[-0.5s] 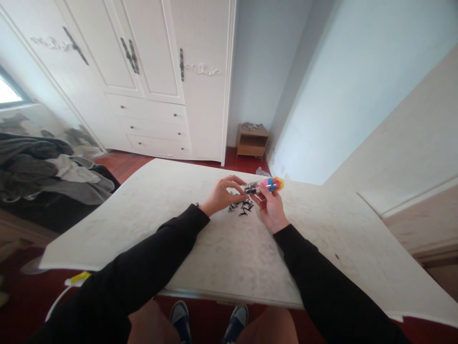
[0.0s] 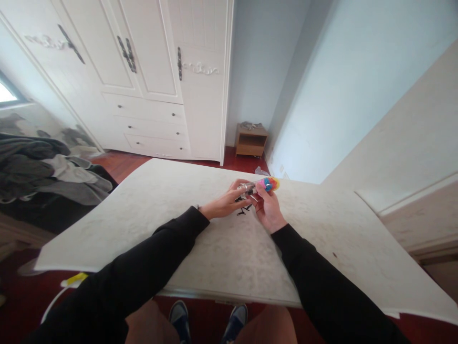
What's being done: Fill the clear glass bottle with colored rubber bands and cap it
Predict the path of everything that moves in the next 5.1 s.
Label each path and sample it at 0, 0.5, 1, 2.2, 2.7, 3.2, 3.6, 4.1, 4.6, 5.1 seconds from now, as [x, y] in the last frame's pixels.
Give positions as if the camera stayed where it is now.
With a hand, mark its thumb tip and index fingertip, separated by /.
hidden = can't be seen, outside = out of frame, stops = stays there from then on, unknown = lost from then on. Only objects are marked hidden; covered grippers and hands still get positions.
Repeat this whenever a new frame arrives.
clear bottle with colored rubber bands: [263, 185] [266, 184] [265, 185] [261, 184] [266, 185] [246, 172] [245, 170] [247, 171] [250, 174] [246, 187]
left hand: [250, 200]/[257, 188] [250, 196]/[248, 189] [251, 199]/[250, 192] [229, 189]/[235, 185] [236, 193]/[241, 189] [248, 193]/[246, 181] [249, 192]/[248, 182] [249, 193]/[249, 183] [249, 194]/[250, 185] [248, 200]/[250, 192]
right hand: [257, 182]/[259, 184] [260, 181]/[262, 183] [257, 181]/[259, 185] [247, 193]/[255, 182] [246, 194]/[255, 183] [255, 189]/[261, 172] [253, 193]/[265, 167] [252, 193]/[263, 166] [247, 197]/[256, 169] [254, 197]/[263, 163]

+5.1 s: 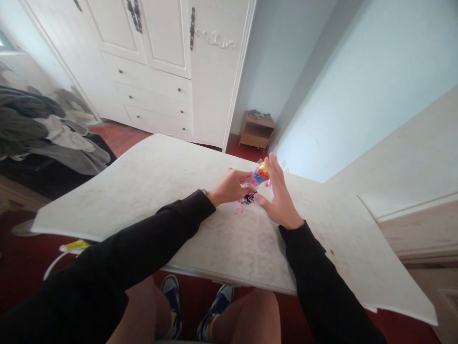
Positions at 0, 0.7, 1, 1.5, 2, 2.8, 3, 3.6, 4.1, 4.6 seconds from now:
clear bottle with colored rubber bands: [258, 176] [266, 175] [283, 174] [267, 180] [279, 178] [277, 175] [279, 174] [284, 175] [277, 177] [276, 178]
left hand: [257, 189]/[260, 182] [256, 189]/[260, 182] [258, 179]/[260, 168] [251, 169]/[253, 171] [249, 174]/[249, 179] [262, 186]/[268, 179] [261, 187]/[269, 176] [256, 183]/[258, 182] [259, 191]/[262, 185] [259, 196]/[269, 181]
right hand: [268, 187]/[284, 152] [265, 187]/[284, 155] [273, 179]/[293, 160] [262, 185]/[280, 168] [281, 175]/[294, 173] [282, 172]/[286, 172] [283, 171]/[285, 172] [289, 168]/[295, 172] [285, 170]/[285, 174] [284, 170]/[283, 175]

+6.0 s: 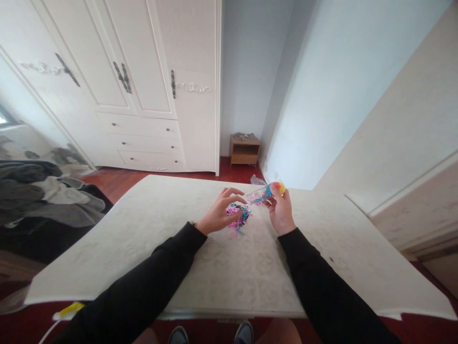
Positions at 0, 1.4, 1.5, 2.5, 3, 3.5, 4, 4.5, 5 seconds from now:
clear bottle with colored rubber bands: [266, 193] [268, 193] [267, 193] [257, 194] [261, 193] [263, 193] [260, 196] [260, 198] [267, 196]
left hand: [243, 211]/[247, 206] [242, 214]/[248, 208] [242, 215]/[250, 207] [242, 220]/[256, 201] [240, 219]/[255, 200] [238, 216]/[251, 203] [229, 206]/[236, 204] [229, 207]/[237, 204] [234, 208]/[238, 206]
right hand: [270, 186]/[275, 188] [271, 185]/[276, 187] [270, 185]/[276, 187] [256, 193]/[261, 191] [264, 187]/[267, 190] [266, 186]/[272, 189] [255, 197]/[268, 185] [251, 201]/[266, 186] [261, 194]/[270, 188]

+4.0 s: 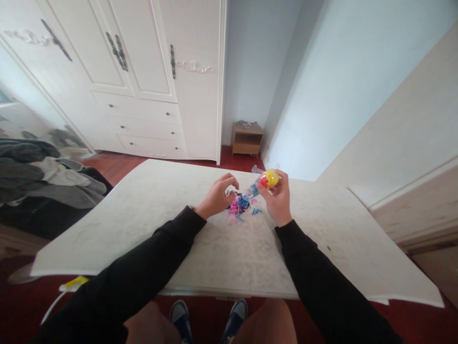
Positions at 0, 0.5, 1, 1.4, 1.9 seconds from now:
left hand: [230, 193]/[238, 192] [230, 194]/[238, 191] [235, 195]/[239, 193] [247, 203]/[255, 185] [246, 195]/[247, 192]
right hand: [257, 184]/[271, 173] [253, 189]/[269, 173] [264, 182]/[274, 176] [271, 176]/[270, 176] [270, 175]/[271, 176]

